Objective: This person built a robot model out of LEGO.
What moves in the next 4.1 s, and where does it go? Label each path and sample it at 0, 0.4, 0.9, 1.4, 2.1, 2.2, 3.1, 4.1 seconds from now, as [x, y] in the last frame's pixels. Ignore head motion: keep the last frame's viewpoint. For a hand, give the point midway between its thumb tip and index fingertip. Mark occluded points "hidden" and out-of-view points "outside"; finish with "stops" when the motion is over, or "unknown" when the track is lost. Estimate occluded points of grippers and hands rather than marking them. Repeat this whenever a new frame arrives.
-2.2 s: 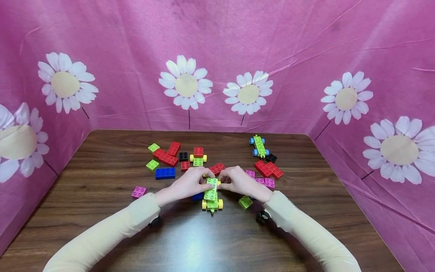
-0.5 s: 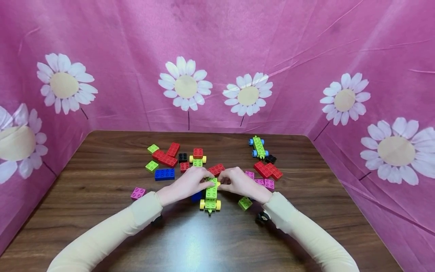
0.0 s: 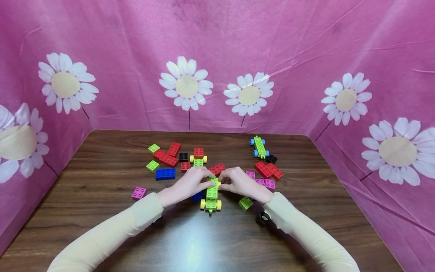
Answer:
left hand: [220, 183] [220, 183] [219, 184] [220, 184] [217, 183] [217, 183] [216, 183] [175, 156]

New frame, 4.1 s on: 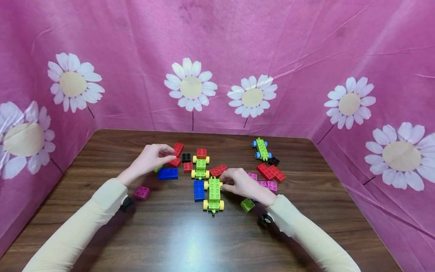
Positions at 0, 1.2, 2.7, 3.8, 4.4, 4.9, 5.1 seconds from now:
small square red brick: hidden [162, 154] [185, 165] [214, 180] stops
left hand: [178, 156] [163, 154] [190, 168] [218, 182] stops

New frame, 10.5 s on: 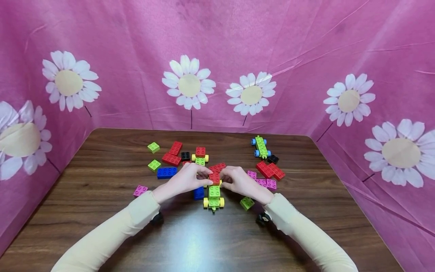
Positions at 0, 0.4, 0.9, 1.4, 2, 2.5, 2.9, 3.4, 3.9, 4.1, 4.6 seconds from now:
lime green toy car base with yellow wheels: [214, 198] [214, 197] [214, 197] [214, 197] [214, 196] [215, 191] [217, 189] [220, 183] [219, 175] [219, 174] [217, 170]
long lime green brick: [214, 190] [214, 190] [214, 190] [214, 190] [215, 187] [215, 184] [218, 182] [221, 177] [220, 168] [219, 168] [217, 165]
small square red brick: [214, 178] [215, 178] [214, 178] [215, 178] [215, 177] [216, 174] [219, 171] [222, 166] [220, 159] [219, 157] [217, 155]
long red brick: [218, 168] [218, 168] [218, 168] [218, 168] [218, 168] [222, 165] [224, 164] [227, 160] stops
left hand: [217, 180] [217, 180] [217, 180] [217, 180] [217, 178] [218, 174] [221, 172] [223, 167] [221, 159] stops
right hand: [224, 184] [224, 184] [224, 185] [224, 185] [225, 184] [231, 183] [248, 181] [259, 191] [262, 198] [262, 198] [268, 198]

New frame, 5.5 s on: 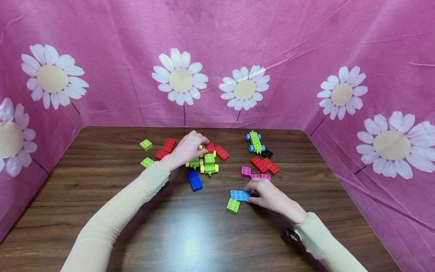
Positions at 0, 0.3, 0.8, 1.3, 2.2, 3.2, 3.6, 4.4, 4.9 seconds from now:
long light blue brick: [240, 195] [230, 195] [222, 193] [215, 190] [216, 188] [218, 186] [218, 187] [221, 188] [221, 187]
long red brick: [162, 155] [162, 155] [162, 155] [165, 157] [164, 157] [181, 171] [206, 180] [215, 183] [210, 184]
left hand: [212, 148] [207, 146] [177, 147] [164, 154] [161, 158] [179, 172] [203, 184] [214, 186] [209, 188]
right hand: [250, 199] [240, 198] [231, 196] [225, 193] [226, 190] stops

